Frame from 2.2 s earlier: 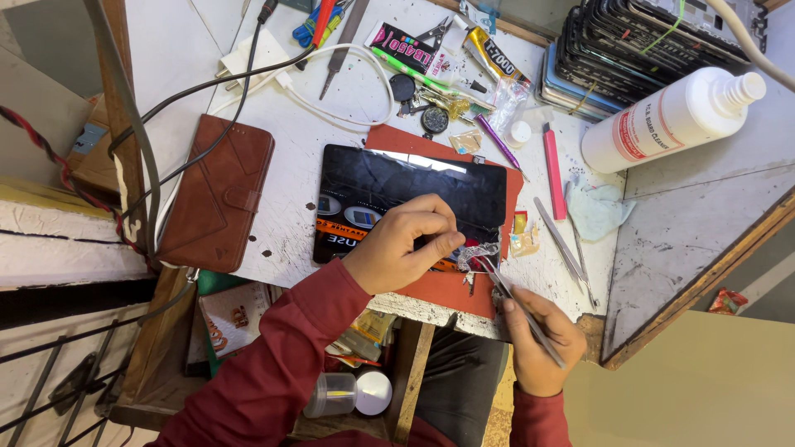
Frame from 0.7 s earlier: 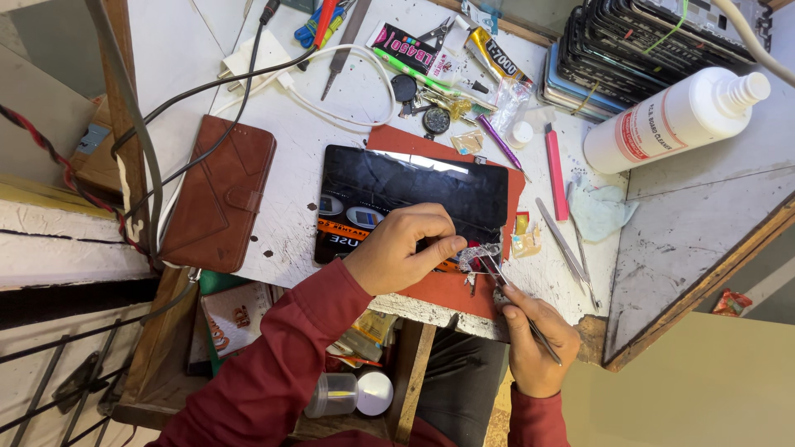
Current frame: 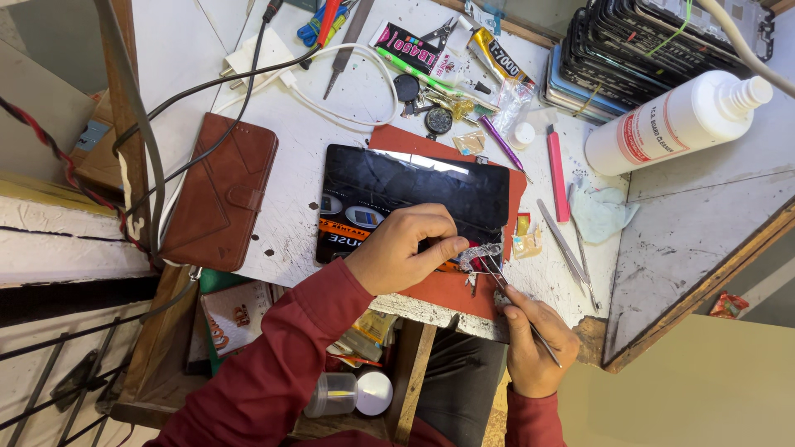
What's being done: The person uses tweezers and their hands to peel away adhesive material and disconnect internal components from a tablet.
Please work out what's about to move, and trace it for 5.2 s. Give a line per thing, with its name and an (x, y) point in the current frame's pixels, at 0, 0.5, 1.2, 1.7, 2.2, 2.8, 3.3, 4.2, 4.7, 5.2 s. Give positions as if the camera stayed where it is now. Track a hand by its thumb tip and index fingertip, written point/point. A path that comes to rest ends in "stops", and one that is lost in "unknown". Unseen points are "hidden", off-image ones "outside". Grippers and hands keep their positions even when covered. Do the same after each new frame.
metal tweezers with curved tips: (520, 310) (520, 311) (535, 334) (520, 324) (553, 326) (543, 332) (527, 323) (521, 328) (509, 325) (528, 326)
left hand: (465, 245)/(449, 246) (464, 244)/(449, 245) (463, 254)/(454, 248) (459, 245)/(448, 244) (454, 230)/(461, 226) (468, 242)/(467, 249) (457, 236)/(454, 243) (465, 240)/(463, 240) (465, 254)/(464, 250) (457, 247)/(455, 244)
right hand: (507, 303)/(513, 286) (507, 302)/(512, 287) (518, 314)/(523, 297) (507, 321)/(518, 311) (546, 318)/(551, 299) (532, 324)/(539, 314) (516, 317)/(517, 307) (511, 330)/(509, 318) (504, 325)/(503, 315) (517, 325)/(522, 316)

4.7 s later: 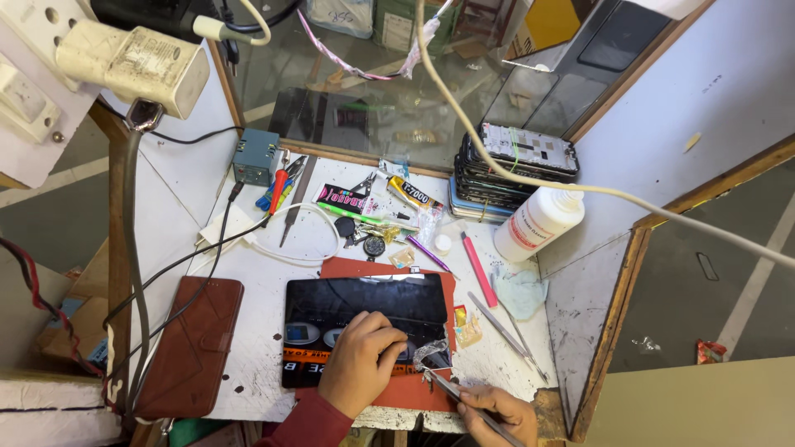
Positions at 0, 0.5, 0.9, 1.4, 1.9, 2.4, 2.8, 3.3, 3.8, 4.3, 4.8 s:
metal tweezers with curved tips: (472, 409) (482, 403) (479, 396) (470, 399) (481, 401) (473, 398) (477, 402) (481, 401) (478, 399) (483, 392) (477, 397)
left hand: (402, 345)/(401, 343) (394, 341)/(392, 339) (395, 338)/(390, 336) (394, 339)/(391, 335) (396, 337)/(392, 335) (395, 337)/(391, 334) (396, 338)/(392, 335) (396, 338)/(392, 335) (412, 383)/(404, 366) (390, 435)/(400, 394) (395, 346)/(386, 365)
right hand: (468, 410)/(465, 400) (473, 404)/(474, 394) (471, 396)/(472, 388) (461, 401)/(460, 390) (468, 403)/(468, 395) (464, 397)/(464, 388) (465, 404)/(465, 398) (470, 399)/(469, 394) (469, 402)/(468, 391) (477, 392)/(479, 383) (469, 395)/(469, 387)

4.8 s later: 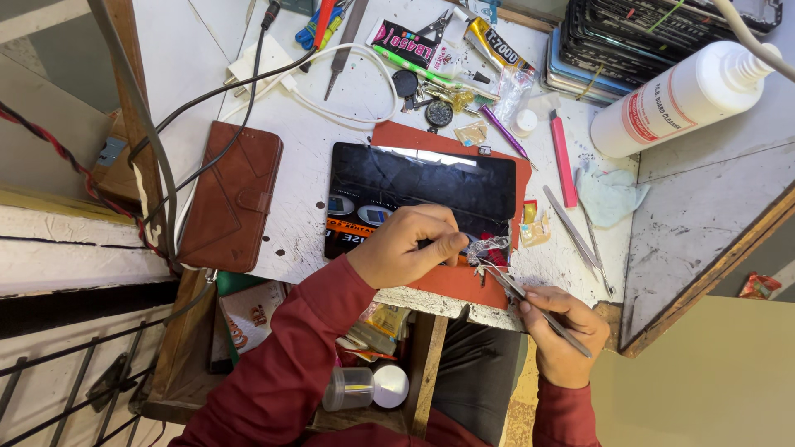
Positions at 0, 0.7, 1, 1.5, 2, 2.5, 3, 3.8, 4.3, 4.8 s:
left hand: (467, 245)/(447, 262) (471, 238)/(458, 257) (472, 237)/(457, 259) (472, 237)/(454, 258) (475, 241)/(455, 250) (475, 239)/(457, 248) (475, 239)/(454, 252) (473, 236)/(462, 243) (478, 249)/(465, 251) (464, 271)/(456, 271)

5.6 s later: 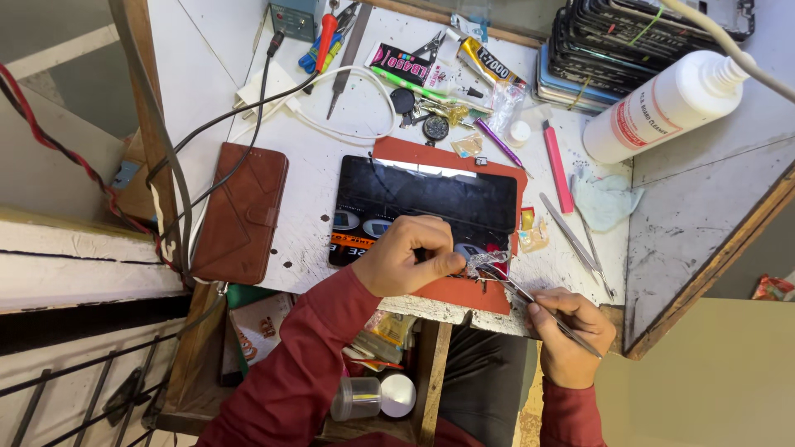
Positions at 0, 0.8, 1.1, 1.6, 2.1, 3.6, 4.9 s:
metal tweezers with curved tips: (547, 312) (531, 314) (541, 319) (541, 311) (530, 313) (548, 312) (531, 311)
left hand: (466, 267)/(435, 269) (474, 245)/(458, 251) (473, 243)/(453, 250) (473, 243)/(452, 250) (472, 242)/(453, 249) (459, 271)/(448, 275) (451, 234)/(416, 270)
right hand: (537, 307)/(540, 303) (520, 314)/(518, 307) (523, 324)/(525, 320) (533, 309)/(537, 307) (519, 314)/(520, 308) (537, 312)/(542, 306) (520, 311)/(522, 301)

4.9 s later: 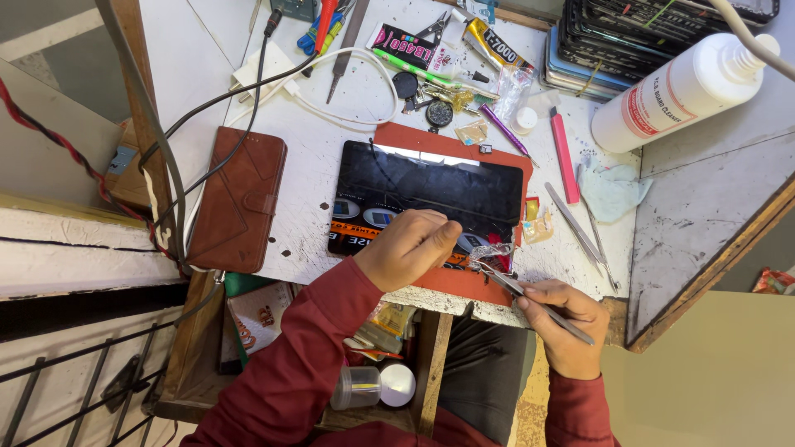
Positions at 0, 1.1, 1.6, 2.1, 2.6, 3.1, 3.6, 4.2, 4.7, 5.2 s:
metal tweezers with curved tips: (537, 303) (538, 306) (531, 312) (540, 305) (553, 303) (553, 303) (541, 304) (546, 303) (545, 309) (541, 309)
left hand: (457, 224)/(421, 261) (464, 226)/(430, 253) (465, 227)/(430, 250) (480, 283)/(479, 256) (469, 260)/(458, 262) (473, 296)/(494, 256) (469, 233)/(474, 231) (470, 239)/(472, 237) stops
right hand: (526, 303)/(528, 292) (527, 303)/(529, 297) (520, 316)/(522, 309) (531, 307)/(539, 298) (540, 302)/(546, 294) (539, 299)/(545, 292) (527, 302)/(535, 295) (534, 300)/(542, 296) (524, 310)/(528, 304) (521, 310)/(524, 303)

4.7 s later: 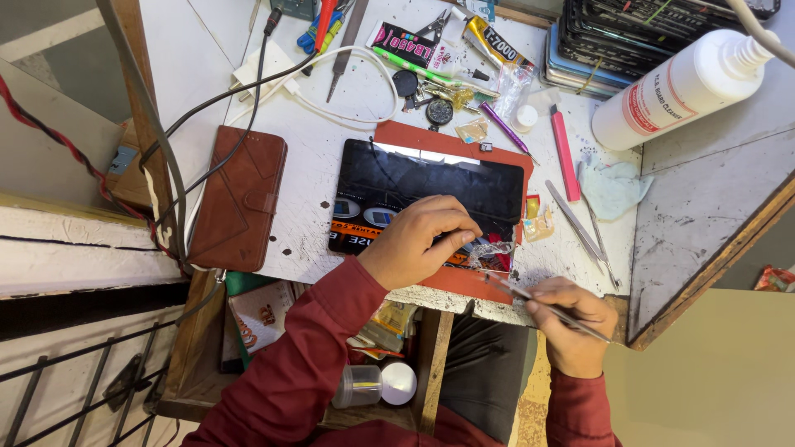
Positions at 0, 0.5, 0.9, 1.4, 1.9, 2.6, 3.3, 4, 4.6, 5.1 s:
metal tweezers with curved tips: (547, 308) (542, 307) (538, 303) (557, 316) (555, 313) (553, 308) (552, 304) (535, 301) stops
left hand: (469, 237)/(473, 237) (469, 236)/(473, 236) (469, 237)/(473, 237) (475, 244)/(476, 242) (490, 263)/(490, 263) (479, 243)/(480, 241) stops
right hand: (525, 308)/(530, 303) (522, 309)/(526, 302) (525, 305)/(529, 298) (537, 311)/(542, 310) (523, 258)/(528, 253) (537, 307)/(543, 301) (534, 304)/(541, 298) (523, 298)/(531, 294) stops

